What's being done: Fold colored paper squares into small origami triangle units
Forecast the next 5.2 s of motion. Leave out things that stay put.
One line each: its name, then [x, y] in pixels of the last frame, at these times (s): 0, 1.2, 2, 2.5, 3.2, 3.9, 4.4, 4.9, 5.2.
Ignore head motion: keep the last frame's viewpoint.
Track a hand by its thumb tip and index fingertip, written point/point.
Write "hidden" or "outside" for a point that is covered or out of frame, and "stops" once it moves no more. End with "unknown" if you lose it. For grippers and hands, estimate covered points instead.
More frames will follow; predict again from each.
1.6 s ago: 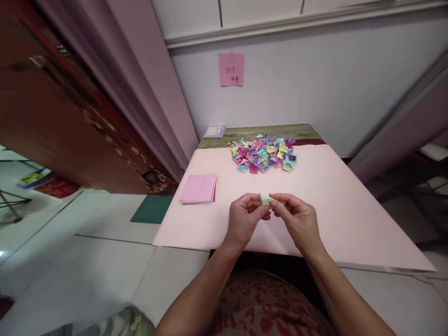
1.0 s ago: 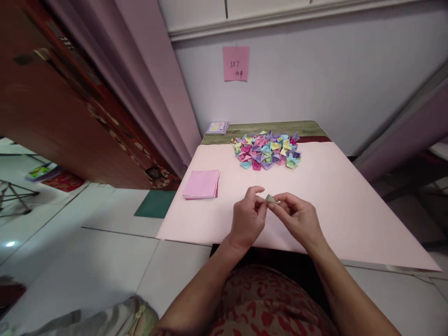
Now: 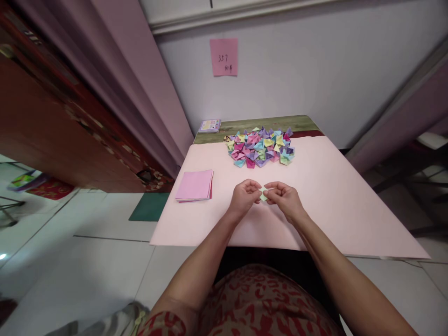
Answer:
light green folded origami paper: [263, 194] [274, 191] [273, 201] [270, 206] [271, 205] [271, 205] [270, 203] [274, 186] [277, 176]
left hand: [266, 192]/[260, 188] [275, 199]/[270, 191] [271, 202]/[269, 205] [243, 191]/[240, 190] [268, 201]/[271, 201] [265, 202]/[271, 203] [264, 200]/[270, 198] stops
right hand: [264, 191]/[266, 187] [277, 198]/[277, 186] [273, 202]/[271, 203] [286, 191]/[284, 197] [279, 204]/[275, 202] [279, 203]/[277, 205] [277, 202]/[275, 204] stops

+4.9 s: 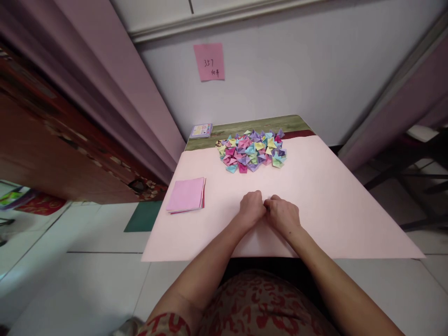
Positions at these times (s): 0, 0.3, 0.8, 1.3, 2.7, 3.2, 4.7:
light green folded origami paper: [267, 192] [269, 182] [273, 165] hidden hidden hidden hidden
pink paper square: [186, 195] [186, 195] [186, 195] [186, 195] hidden [211, 185] [243, 199]
left hand: [259, 205]/[261, 203] [260, 205]/[262, 202] [244, 210]/[244, 206] [205, 200]/[195, 192] unknown
right hand: [268, 207]/[266, 211] [267, 208]/[266, 211] [271, 168]/[275, 165] [273, 195]/[272, 199] [271, 199]/[271, 201] [270, 199]/[273, 189] [250, 203]/[257, 199]

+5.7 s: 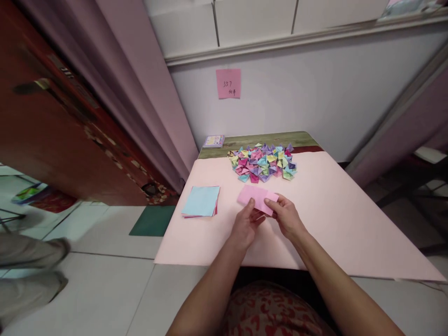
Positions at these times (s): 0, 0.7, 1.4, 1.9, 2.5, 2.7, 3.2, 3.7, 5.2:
pink paper square: [258, 199] [253, 189] [260, 171] [267, 175] [257, 176] [257, 177] [264, 184] [272, 186] [263, 189]
left hand: [255, 200]/[258, 204] [254, 187]/[253, 188] [267, 181]/[263, 181] [270, 181]/[267, 184] [251, 180]/[244, 182] [250, 178]/[247, 183] [255, 175]/[253, 178] [264, 173]/[259, 174] [272, 185]/[264, 185]
right hand: [265, 199]/[266, 198] [269, 198]/[264, 195] [275, 182]/[281, 180] [273, 183]/[274, 188] [272, 180]/[278, 169] [270, 189]/[270, 177] [279, 194]/[274, 189] [288, 182]/[281, 183] [271, 192]/[271, 195]

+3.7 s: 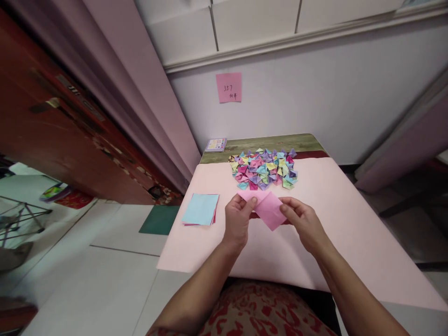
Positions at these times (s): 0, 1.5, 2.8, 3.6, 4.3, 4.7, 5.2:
pink paper square: [266, 208] [257, 210] [276, 214] [272, 215] [269, 216] [266, 217] [271, 215]
left hand: [257, 197]/[254, 195] [265, 209]/[258, 206] [263, 200]/[267, 205] [277, 219]/[272, 210] [271, 211]/[266, 210] [271, 214]/[267, 209] [263, 203]/[269, 207]
right hand: [282, 205]/[276, 202] [264, 215]/[265, 215] [279, 216]/[277, 219] [279, 216]/[278, 217] [279, 208]/[273, 208] [275, 206]/[272, 202] [277, 209]/[277, 201]

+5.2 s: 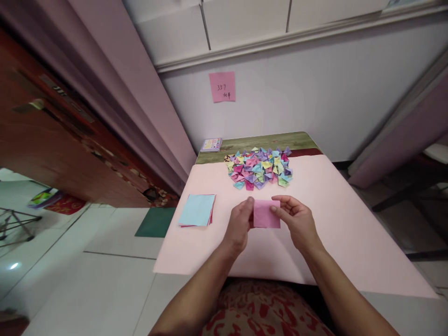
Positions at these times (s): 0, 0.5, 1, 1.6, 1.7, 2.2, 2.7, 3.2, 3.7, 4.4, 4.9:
pink paper square: [266, 214] [266, 206] [265, 206] [268, 204] [270, 204] [269, 204] [270, 205] [269, 207] [271, 208] [273, 217] [273, 218]
left hand: [258, 202]/[265, 206] [266, 207]/[262, 205] [266, 206]/[263, 205] [273, 208]/[268, 206] [276, 210]/[271, 208] [272, 209]/[273, 210] [267, 209]/[272, 209] [272, 211]/[272, 212] [274, 217]/[265, 194] [274, 216]/[276, 218] [274, 214]/[273, 217]
right hand: [272, 208]/[272, 200] [272, 210]/[273, 213] [274, 208]/[275, 210] [278, 209]/[280, 196] [278, 208]/[280, 193] [280, 208]/[277, 209] [279, 223]/[271, 226] [274, 223]/[274, 219] [278, 217]/[278, 205] [277, 218]/[274, 215] [276, 215]/[274, 216]

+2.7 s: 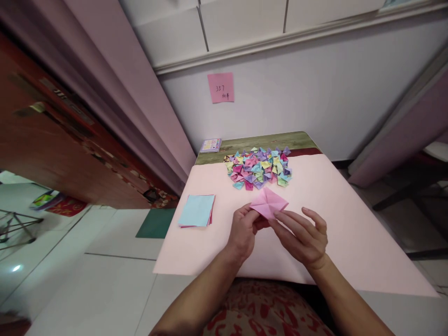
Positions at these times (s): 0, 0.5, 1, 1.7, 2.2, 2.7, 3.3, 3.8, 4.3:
pink paper square: [268, 204] [267, 207] [269, 208] [271, 217] [271, 218] [267, 208] [266, 211] [265, 212] [269, 214]
left hand: [265, 209]/[271, 208] [270, 210]/[271, 212] [272, 217]/[263, 194] [272, 215]/[274, 218] [272, 214]/[272, 216] [274, 212]/[263, 201] [275, 214]/[263, 202] [277, 218]/[269, 218] [270, 220]/[271, 211]
right hand: [277, 223]/[270, 226] [273, 223]/[272, 219] [276, 217]/[276, 205] [275, 218]/[272, 215] [274, 215]/[273, 216] [280, 212]/[272, 205] [279, 215]/[274, 212] [282, 219]/[274, 218] [273, 219]/[272, 215]

